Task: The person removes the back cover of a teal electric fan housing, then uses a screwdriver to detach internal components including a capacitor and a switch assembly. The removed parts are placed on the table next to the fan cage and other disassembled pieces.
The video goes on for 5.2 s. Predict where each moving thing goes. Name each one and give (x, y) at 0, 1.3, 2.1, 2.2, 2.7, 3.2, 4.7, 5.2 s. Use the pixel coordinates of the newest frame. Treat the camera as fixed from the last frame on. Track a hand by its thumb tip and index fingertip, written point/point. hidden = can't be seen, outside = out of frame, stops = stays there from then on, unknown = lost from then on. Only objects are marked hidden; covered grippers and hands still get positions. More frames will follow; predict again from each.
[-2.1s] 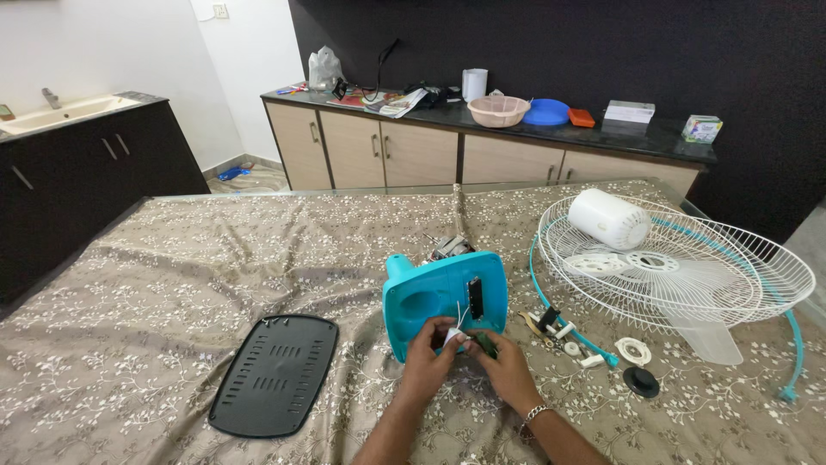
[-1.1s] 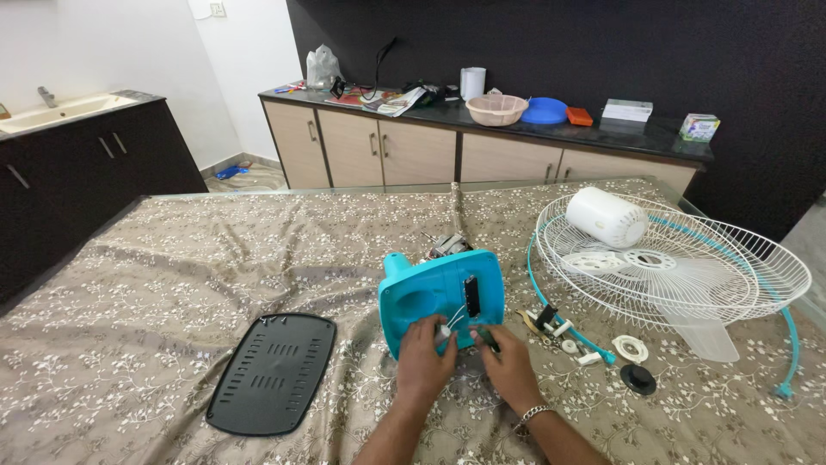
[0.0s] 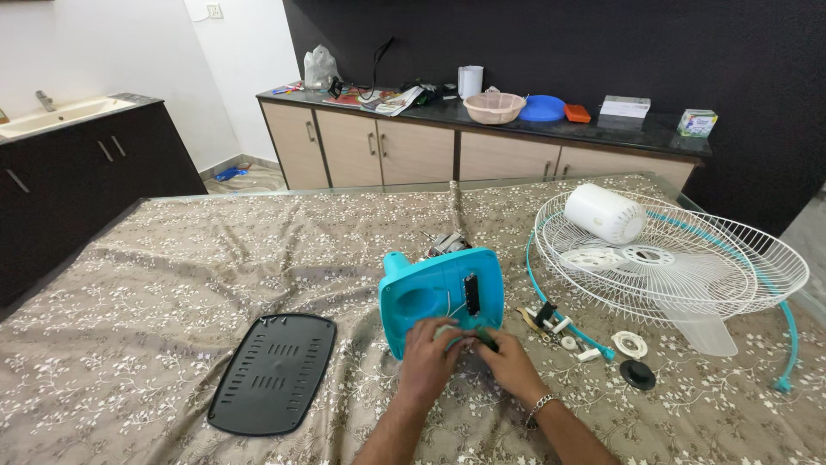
green-handled screwdriver: (484, 337) (481, 337) (475, 344) (477, 349) (472, 369) (497, 332) (486, 322) (488, 349)
left hand: (463, 345)/(461, 333) (366, 353)/(330, 332) (448, 362)/(453, 341) (454, 364)/(456, 346) (434, 372)/(435, 363) (317, 373)/(312, 368) (472, 317)/(451, 283) (461, 300)/(457, 274)
right hand: (476, 345)/(466, 338) (473, 342)/(469, 334) (462, 353)/(459, 349) (462, 357)/(464, 356) (456, 379)/(443, 371) (485, 335)/(474, 334) (492, 330)/(487, 323) (486, 335)/(477, 335)

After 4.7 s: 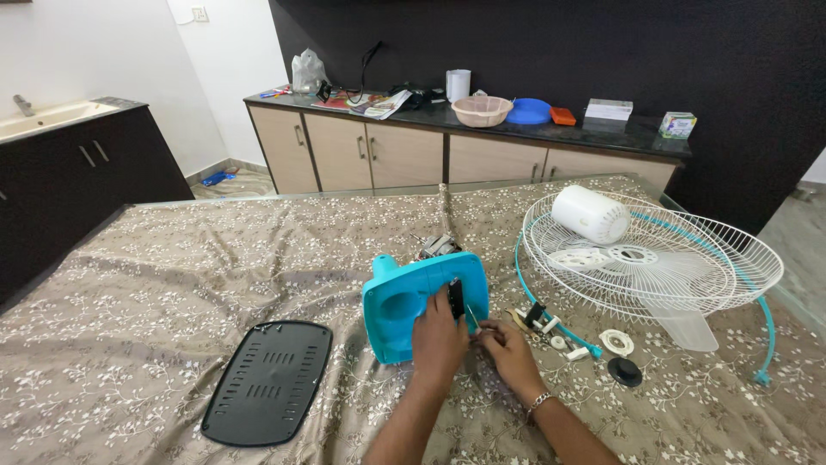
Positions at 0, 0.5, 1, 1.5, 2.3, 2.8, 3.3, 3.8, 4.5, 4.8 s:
green-handled screwdriver: (478, 324) (479, 351) (485, 353) (477, 352) (476, 354) (473, 350) (470, 331) (467, 326) (468, 330) (469, 335)
left hand: (463, 320)/(442, 286) (452, 303)/(448, 277) (451, 312)/(459, 274) (454, 313)/(456, 279) (452, 312)/(457, 278) (454, 313)/(457, 279) (451, 304)/(453, 277) stops
right hand: (484, 333)/(478, 325) (478, 337)/(468, 338) (481, 333)/(466, 339) (474, 335)/(462, 343) (475, 338)/(461, 344) (469, 334)/(459, 342) (467, 331)/(476, 335) (470, 334)/(474, 337) (469, 333)/(476, 332) (462, 340)/(474, 330)

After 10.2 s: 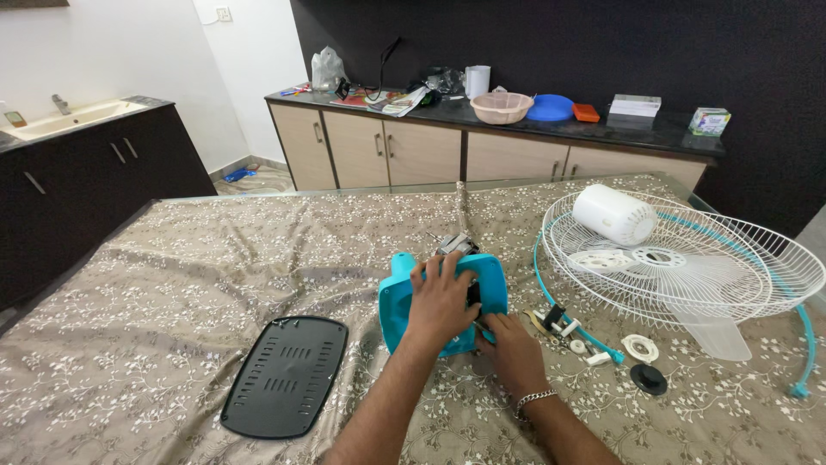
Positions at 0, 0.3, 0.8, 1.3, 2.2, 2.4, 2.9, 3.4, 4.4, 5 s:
green-handled screwdriver: (485, 332) (483, 328) (483, 329) (483, 330) (481, 332) (479, 333) (497, 326) (498, 346) (504, 329) (494, 328)
left hand: (475, 310)/(471, 276) (474, 310)/(471, 277) (475, 311)/(472, 279) (475, 311)/(473, 277) (475, 311)/(472, 278) (474, 311)/(473, 278) (476, 305)/(483, 291) (467, 341)/(471, 329) (329, 369)/(320, 372) (433, 301)/(431, 281)
right hand: (476, 336)/(485, 324) (476, 332)/(489, 326) (476, 333)/(489, 330) (478, 337)/(485, 327) (476, 337)/(482, 328) (479, 341)/(480, 329) (482, 333)/(481, 327) (479, 335)/(473, 336) (487, 323)/(484, 333) (496, 317)/(482, 310)

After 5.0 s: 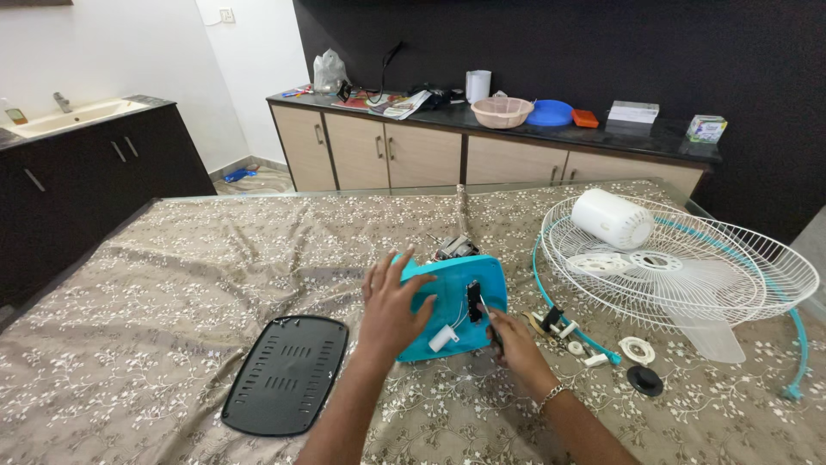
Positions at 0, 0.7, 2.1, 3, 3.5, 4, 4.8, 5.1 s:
green-handled screwdriver: (492, 328) (502, 311) (494, 306) (477, 299) (483, 301) (490, 301) (485, 301) (490, 307)
left hand: (432, 301)/(431, 281) (472, 294)/(471, 280) stops
right hand: (494, 317)/(480, 310) (488, 308)/(495, 302) (485, 304)/(493, 297) (487, 320)/(473, 304) (486, 322)/(482, 307) (492, 319)/(489, 298) (489, 318)/(492, 314) (489, 316)/(492, 310)

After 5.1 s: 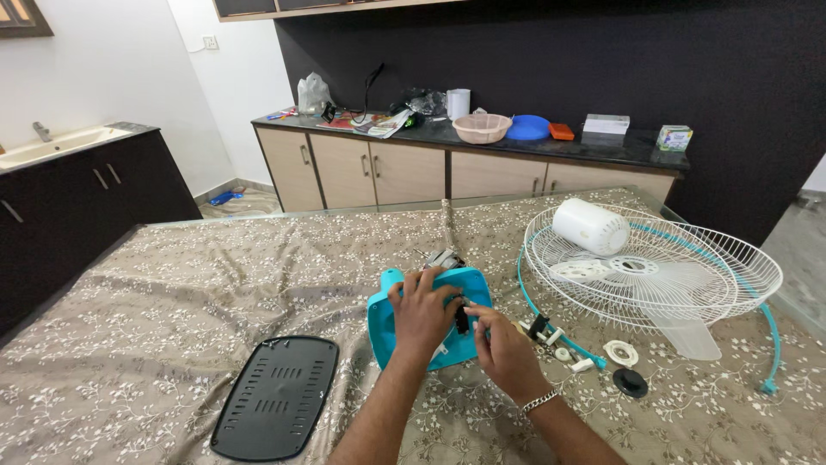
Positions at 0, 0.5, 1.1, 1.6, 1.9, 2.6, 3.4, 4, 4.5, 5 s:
right hand: (477, 327)/(480, 320) (475, 325)/(479, 320) (477, 326)/(477, 317) (468, 322)/(478, 321) (461, 326)/(473, 317) (475, 323)/(473, 315) (473, 332)/(463, 313) (476, 327)/(471, 309) (476, 329)/(472, 316) (477, 326)/(474, 310)

